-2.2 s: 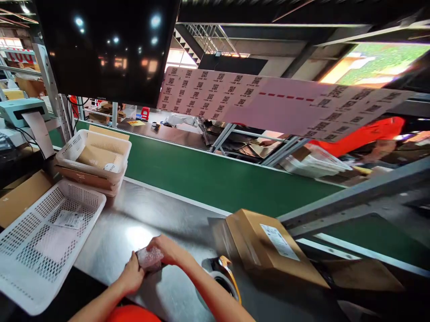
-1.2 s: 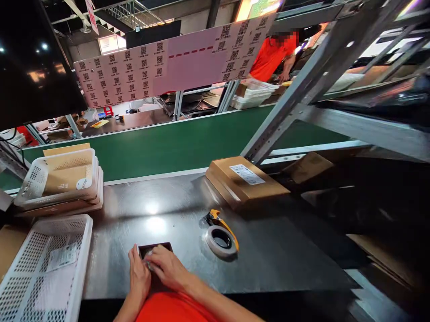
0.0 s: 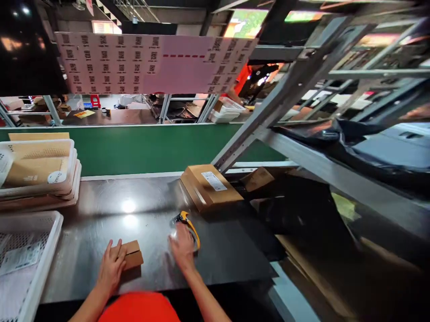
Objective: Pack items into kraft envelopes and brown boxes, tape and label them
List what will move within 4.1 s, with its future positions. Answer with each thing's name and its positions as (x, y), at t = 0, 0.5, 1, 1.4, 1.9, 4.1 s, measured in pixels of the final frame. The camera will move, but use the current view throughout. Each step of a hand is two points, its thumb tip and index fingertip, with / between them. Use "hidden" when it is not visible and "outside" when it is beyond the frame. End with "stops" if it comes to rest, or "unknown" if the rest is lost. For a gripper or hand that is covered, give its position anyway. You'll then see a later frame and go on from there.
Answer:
small brown cardboard box: (128, 256) (119, 263) (98, 273) (96, 281) (102, 275) (120, 262)
yellow tape dispenser: (185, 233) (161, 241) (131, 257) (129, 260) (127, 260) (188, 259)
left hand: (119, 259)/(127, 247) (121, 261)/(128, 254) (99, 262)/(107, 256) (110, 252)/(116, 263) (101, 254)/(106, 261) (114, 243)/(116, 254)
right hand: (169, 239)/(171, 228) (164, 246)/(159, 231) (147, 260)/(127, 252) (145, 264)/(123, 260) (145, 265)/(130, 257) (129, 279)/(130, 241)

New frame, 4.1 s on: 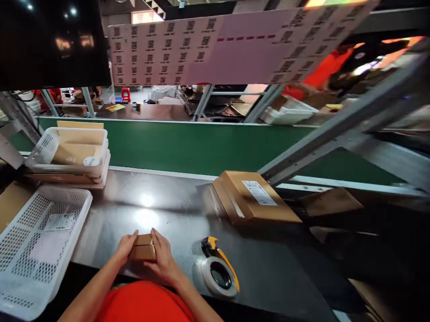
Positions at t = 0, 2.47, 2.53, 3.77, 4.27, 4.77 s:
small brown cardboard box: (143, 248) (153, 228) stops
white shipping label: (60, 222) hidden (133, 245) (135, 259) (140, 265) (156, 247)

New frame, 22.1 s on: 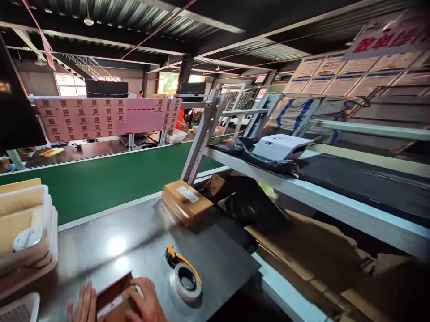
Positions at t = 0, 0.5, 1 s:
yellow tape dispenser: (184, 276) (169, 284) (96, 317)
medium brown cardboard box: (116, 302) (118, 311) (113, 319)
right hand: (128, 309)/(127, 290) (180, 276)/(179, 274) (131, 303)/(122, 302)

